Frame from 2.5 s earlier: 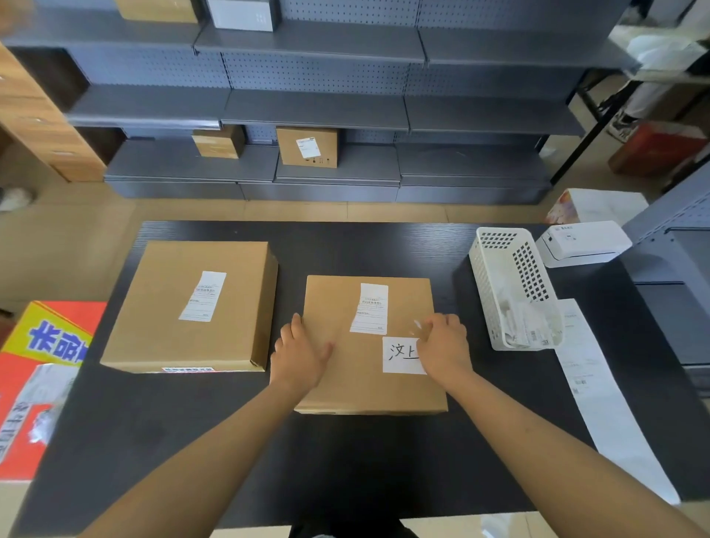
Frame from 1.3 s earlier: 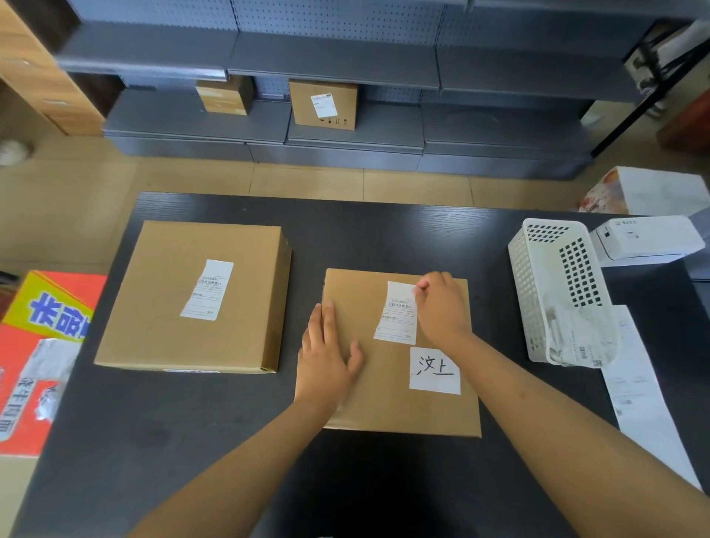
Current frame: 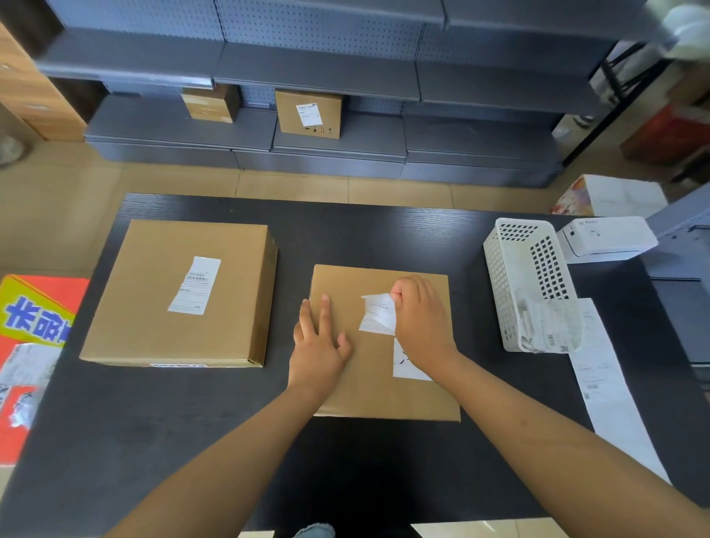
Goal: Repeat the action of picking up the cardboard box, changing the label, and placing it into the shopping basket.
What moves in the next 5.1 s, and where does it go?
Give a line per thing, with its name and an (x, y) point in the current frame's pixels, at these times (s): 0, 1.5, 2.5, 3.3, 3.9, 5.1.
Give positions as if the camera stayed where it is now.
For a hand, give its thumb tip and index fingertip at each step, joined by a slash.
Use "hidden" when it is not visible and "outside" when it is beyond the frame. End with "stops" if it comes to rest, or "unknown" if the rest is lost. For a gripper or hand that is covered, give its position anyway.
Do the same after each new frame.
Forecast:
narrow white shipping label: (378, 314) (511, 312) hidden hidden hidden hidden
wide printed shipping label: (589, 331) (589, 331) (589, 331) (589, 331) (589, 331) (591, 361)
long white label backing strip: (612, 405) (612, 405) (612, 405) (612, 405) (612, 405) (634, 431)
left hand: (341, 329)/(322, 294) (379, 330)/(373, 298) (486, 323)/(483, 309) (507, 338)/(504, 325) (558, 386)/(546, 371) (642, 393)/(622, 379)
right hand: (404, 296)/(398, 304) (524, 313)/(526, 307) (546, 331)/(537, 321) (622, 334)/(607, 331) (675, 376)/(667, 374) (630, 410)/(632, 402)

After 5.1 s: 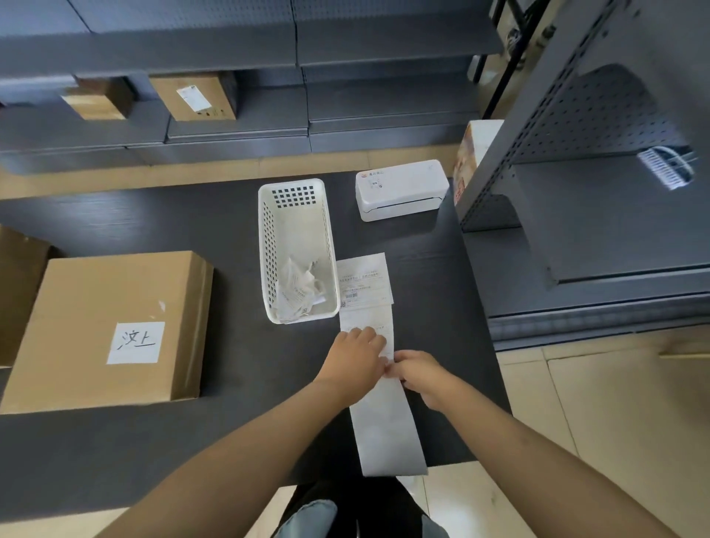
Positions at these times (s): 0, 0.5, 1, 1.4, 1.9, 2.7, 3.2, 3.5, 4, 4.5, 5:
wide printed shipping label: (366, 322) (368, 315) (376, 317) (372, 316) (383, 317) (351, 254) (384, 298) (372, 285) (205, 293) (130, 287) (125, 296)
long white label backing strip: (380, 390) (382, 392) (391, 397) (389, 398) (405, 389) (358, 340) stops
left hand: (386, 350)/(381, 338) (383, 343)/(379, 339) (399, 348)/(388, 341) (388, 342)/(379, 339) (375, 314)/(368, 320) (336, 256)/(335, 262) (391, 327)/(388, 313) (301, 330)/(294, 315) (87, 344)/(83, 329) (9, 341)/(10, 332) (10, 324)/(15, 316)
right hand: (381, 369)/(380, 360) (386, 364)/(381, 353) (388, 357)/(392, 354) (387, 368)/(390, 355) (413, 372)/(412, 366) (438, 368)/(437, 365) (402, 301)/(400, 305) (405, 292)/(399, 295) (212, 304)/(204, 310) (127, 292)/(122, 300) (120, 287)/(114, 289)

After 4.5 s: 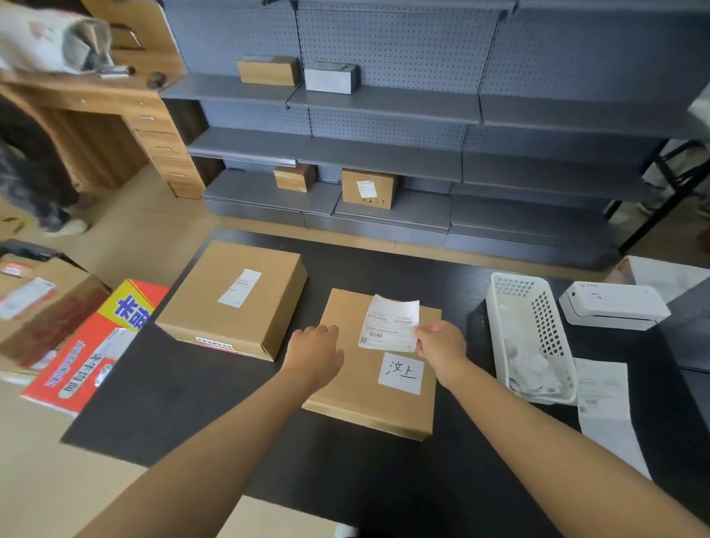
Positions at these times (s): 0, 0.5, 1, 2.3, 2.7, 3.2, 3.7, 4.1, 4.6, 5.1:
cardboard box with handwritten sticker: (377, 358) (377, 358) (377, 358) (377, 358) (377, 358) (371, 355) (373, 359) (387, 371) (422, 451) outside
wide printed shipping label: (390, 325) (370, 331) (370, 334) (367, 337) (367, 338) (375, 339) stops
left hand: (340, 342)/(332, 335) (330, 329)/(323, 324) (329, 325)/(324, 321) (357, 330)/(347, 299) (356, 332)/(346, 301) (326, 333)/(305, 326) (329, 342)/(313, 348) (341, 352)/(328, 357) (375, 402)/(367, 401) outside
right hand: (420, 330)/(414, 335) (394, 323)/(391, 324) (385, 326)/(392, 325) (373, 334)/(384, 307) (375, 334)/(384, 305) (416, 343)/(450, 347) (418, 366)/(426, 374) (435, 382)/(440, 389) (476, 496)/(475, 505) outside

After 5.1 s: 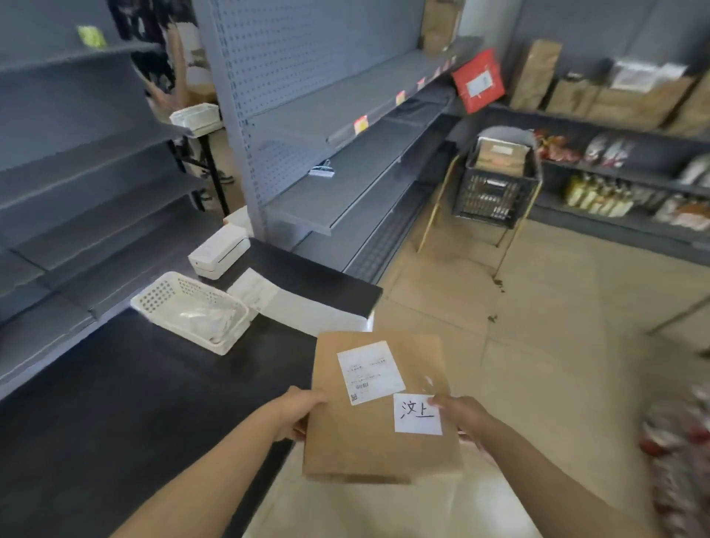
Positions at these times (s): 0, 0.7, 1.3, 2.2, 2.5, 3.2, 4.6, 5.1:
cardboard box with handwritten sticker: (380, 403) (554, 376) (535, 274) (538, 199) (520, 177) (515, 143) (506, 138) (507, 136)
left hand: (332, 397)/(319, 401) (509, 353)/(494, 359) (501, 261)/(491, 268) (513, 193)/(507, 199) (498, 170)/(492, 178) (498, 135)/(491, 144) (490, 132)/(484, 139) (490, 130)/(484, 136)
right hand: (430, 403)/(430, 411) (606, 396)/(602, 407) (573, 284)/(569, 293) (564, 204)/(563, 211) (543, 182)/(542, 190) (535, 147)/(534, 156) (523, 140)/(523, 147) (524, 139)/(527, 145)

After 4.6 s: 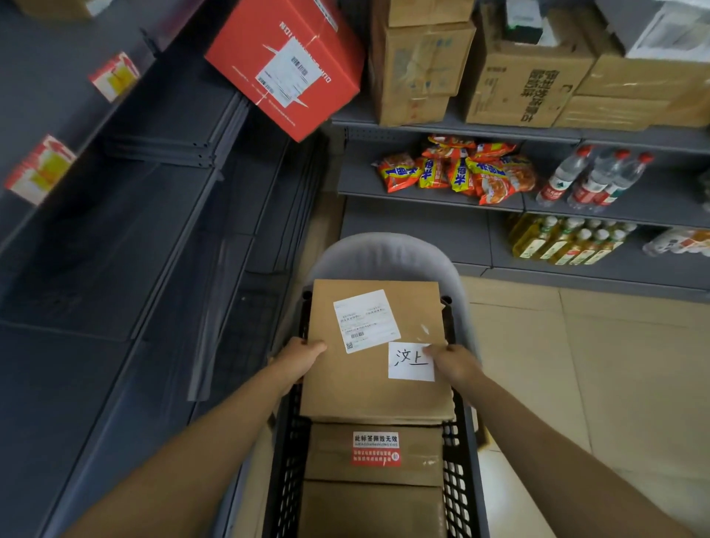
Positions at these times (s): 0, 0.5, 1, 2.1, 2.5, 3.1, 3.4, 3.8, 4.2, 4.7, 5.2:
left hand: (325, 342)/(318, 347) (322, 342)/(314, 344) (312, 332)/(308, 313) outside unknown
right hand: (426, 346)/(430, 353) (428, 346)/(440, 342) (419, 346)/(409, 326) outside unknown

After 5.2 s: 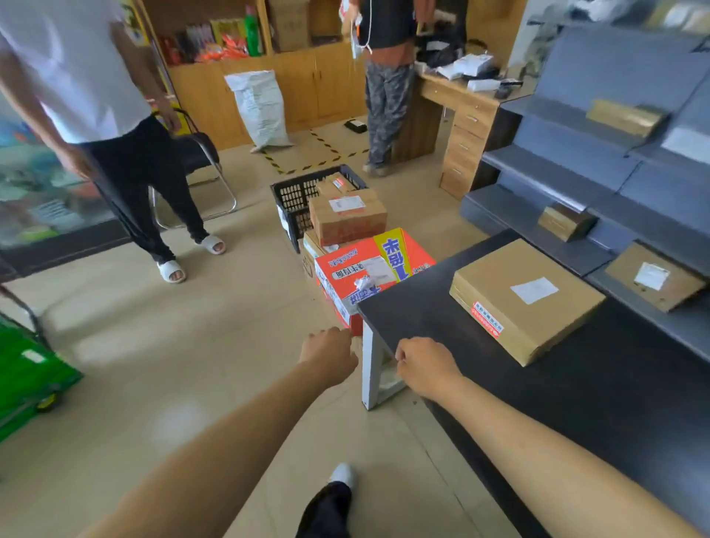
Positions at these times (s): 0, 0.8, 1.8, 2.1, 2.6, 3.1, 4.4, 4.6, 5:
cardboard box with red side sticker: (527, 297) (527, 297) (522, 292) (521, 295) (531, 304) (608, 372) (664, 451) stops
left hand: (352, 347)/(345, 338) (491, 277)/(490, 274) (497, 253)/(485, 249) (498, 259)/(487, 259) (506, 266)/(494, 264) (574, 322)/(557, 317) (625, 404)/(596, 369) (634, 404)/(631, 367) (632, 416)/(643, 385)
right hand: (406, 356)/(401, 354) (542, 315)/(539, 317) (563, 307)/(582, 326) (556, 311)/(573, 327) (567, 323)/(583, 338) (662, 408)/(675, 426) outside outside outside

